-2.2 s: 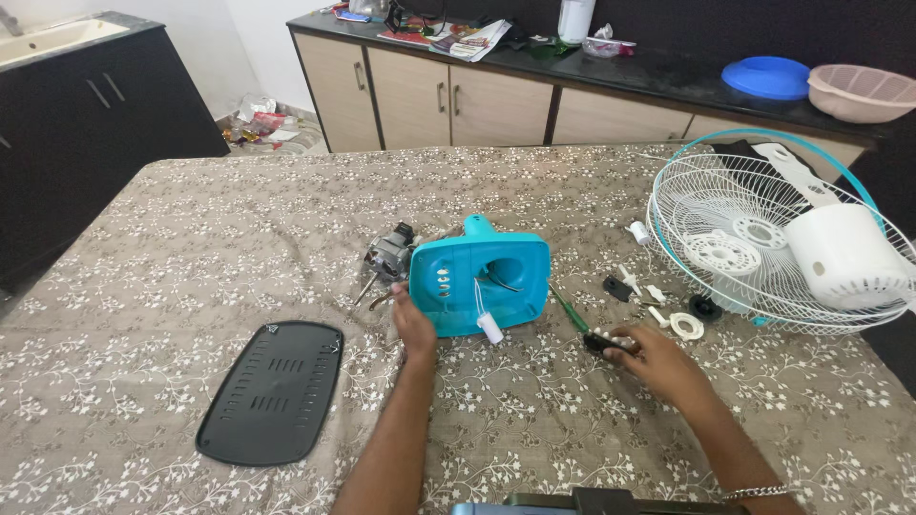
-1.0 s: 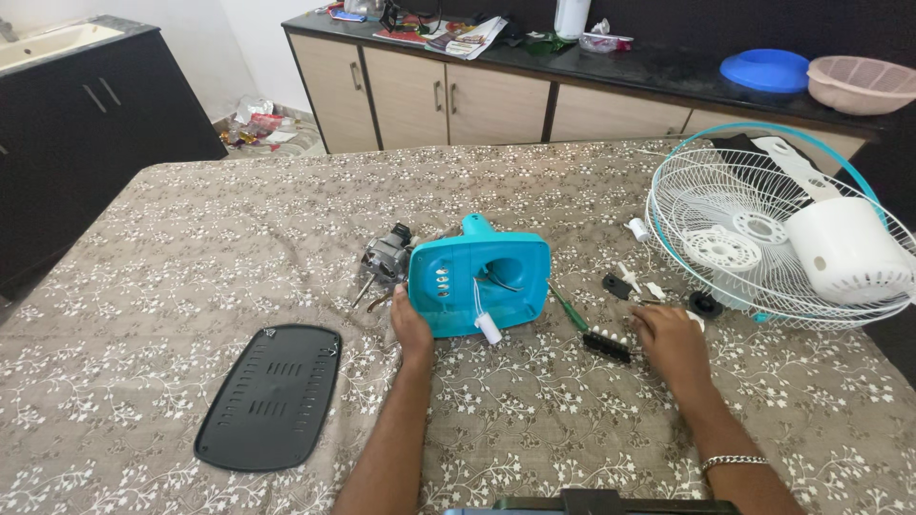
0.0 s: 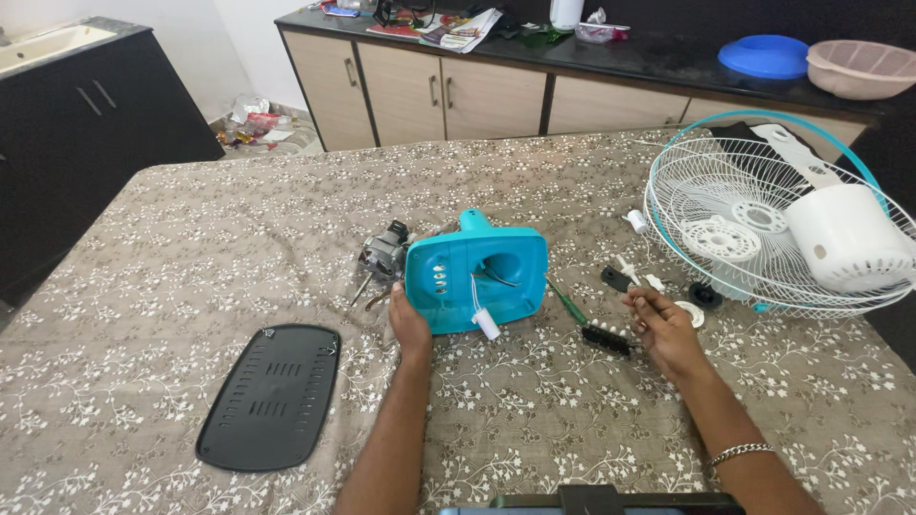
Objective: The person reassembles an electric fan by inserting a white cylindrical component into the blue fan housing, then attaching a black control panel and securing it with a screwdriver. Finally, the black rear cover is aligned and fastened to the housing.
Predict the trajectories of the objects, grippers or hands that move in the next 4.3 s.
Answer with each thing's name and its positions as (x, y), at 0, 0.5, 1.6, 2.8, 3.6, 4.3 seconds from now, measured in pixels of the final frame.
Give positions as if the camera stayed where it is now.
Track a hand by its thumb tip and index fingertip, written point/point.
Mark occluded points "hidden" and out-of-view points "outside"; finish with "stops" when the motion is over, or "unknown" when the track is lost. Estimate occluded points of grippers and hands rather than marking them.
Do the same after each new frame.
left hand: (395, 287)/(414, 278) (396, 288)/(414, 279) (317, 346)/(306, 338) (307, 345)/(307, 335) (324, 356)/(324, 342) (332, 314)/(330, 314)
right hand: (641, 302)/(630, 293) (636, 315)/(633, 308) (434, 381)/(434, 374) (422, 399)/(420, 394) (424, 402)/(422, 395) (434, 352)/(428, 345)

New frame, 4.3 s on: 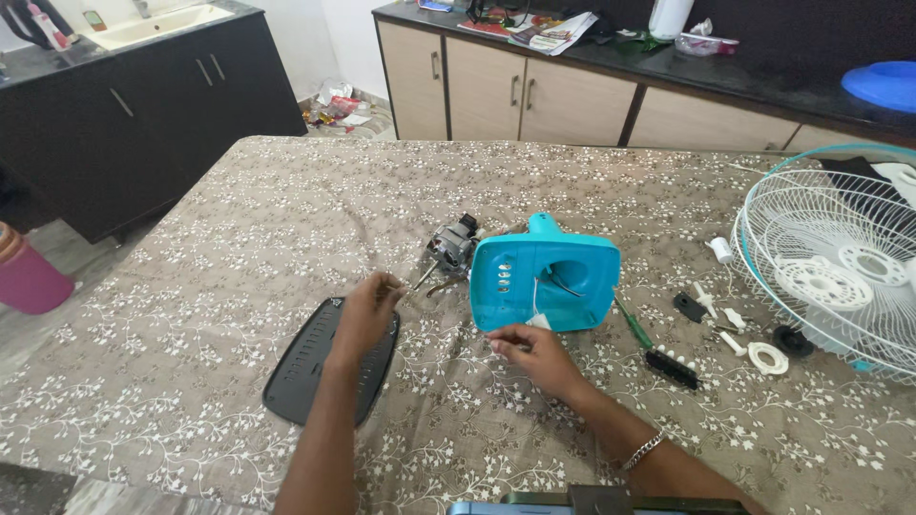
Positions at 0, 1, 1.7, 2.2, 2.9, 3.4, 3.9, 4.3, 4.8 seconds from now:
white cylindrical capacitor: (540, 322) (544, 325) (545, 328) (567, 303) (570, 305) (556, 289) (557, 277) (555, 275) (549, 282)
left hand: (403, 294)/(401, 293) (554, 333)/(538, 299) (551, 348)/(546, 306) (580, 327)/(560, 283) (568, 316)/(573, 287) (548, 298)/(549, 274) (546, 288)/(543, 265) (542, 285)/(538, 265) (534, 287)/(535, 265)
right hand: (496, 346)/(490, 338) (570, 324)/(563, 329) (581, 320)/(572, 315) (597, 311)/(588, 310) (587, 309)/(578, 308) (593, 290)/(588, 287) (567, 286)/(566, 281) (561, 285)/(561, 278) (557, 285)/(558, 278)

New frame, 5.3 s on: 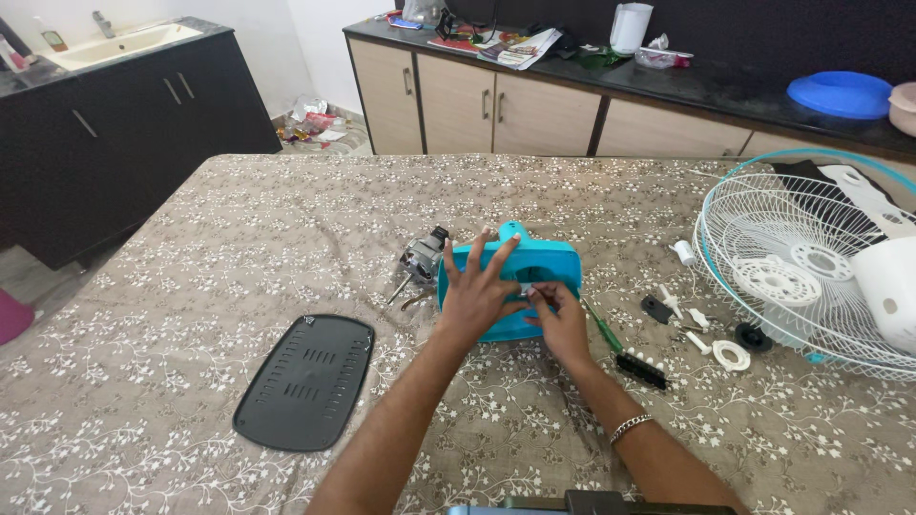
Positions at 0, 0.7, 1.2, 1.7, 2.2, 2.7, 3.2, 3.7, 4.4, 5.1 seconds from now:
left hand: (524, 310)/(512, 293) (516, 293)/(510, 289) (507, 301)/(512, 277) stops
right hand: (534, 293)/(532, 290) (524, 308)/(533, 286) (523, 302)/(530, 283) (527, 297)/(531, 278) (528, 287)/(523, 283) (526, 288)/(526, 280) (523, 288)/(525, 285) (522, 283)/(526, 281) (549, 310)/(568, 303) (523, 292)/(525, 279)

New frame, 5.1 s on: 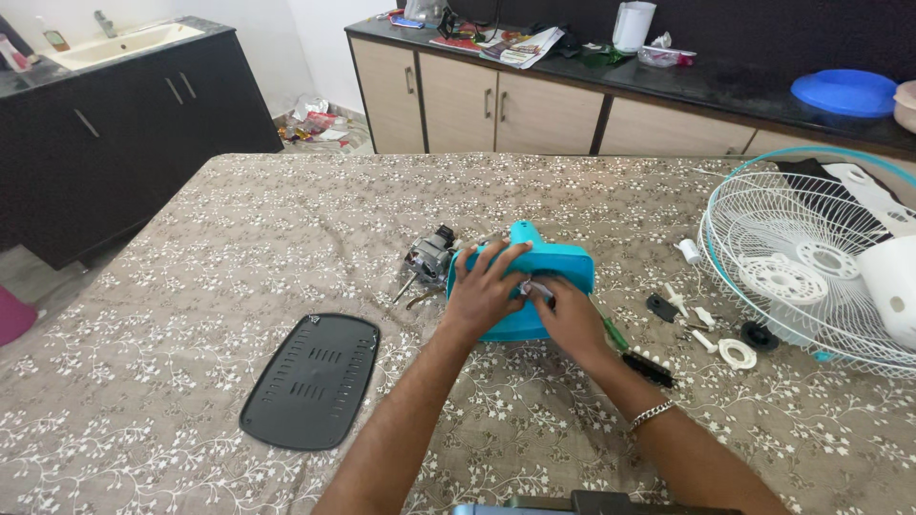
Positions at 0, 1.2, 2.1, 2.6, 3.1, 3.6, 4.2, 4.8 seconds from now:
right hand: (530, 292)/(532, 278) (526, 286)/(530, 278) (530, 283)/(531, 277) (531, 282)/(531, 277) (529, 286)/(528, 276) (527, 285)/(536, 285) (539, 291)/(550, 290) (608, 337)/(623, 328)

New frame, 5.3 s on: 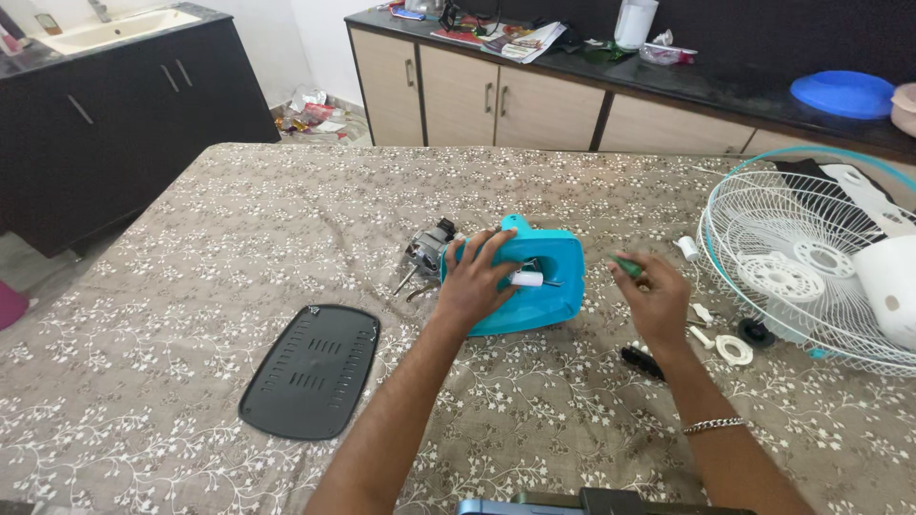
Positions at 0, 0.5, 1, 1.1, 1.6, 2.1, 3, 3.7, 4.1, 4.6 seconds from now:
green-handled screwdriver: (625, 265) (531, 310) (529, 309) (529, 310) (530, 311) (533, 295) (533, 307) (535, 298) (531, 292) (526, 289)
right hand: (613, 268)/(617, 255) (521, 311)/(529, 299) (521, 313)/(527, 301) (521, 313)/(527, 300) (523, 314)/(529, 303) (537, 309)/(521, 301) (521, 325)/(509, 313) (527, 322)/(514, 309) stops

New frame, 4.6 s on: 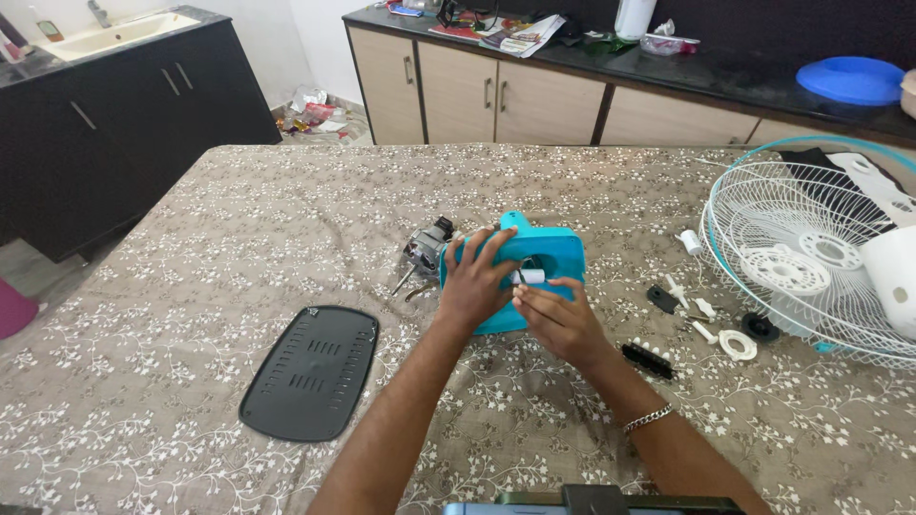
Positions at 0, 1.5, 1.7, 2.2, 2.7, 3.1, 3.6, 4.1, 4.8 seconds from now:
green-handled screwdriver: (524, 285) (529, 283) (525, 283) (526, 281) (524, 278) (526, 277) (523, 287) (524, 280) (562, 285)
right hand: (527, 315)/(517, 303) (531, 301)/(530, 296) (529, 313)/(522, 308) (528, 302)/(531, 297) (531, 311)/(524, 301) (536, 302)/(527, 296) (521, 307)/(518, 302) (533, 306)/(535, 303) (540, 281)/(552, 271)

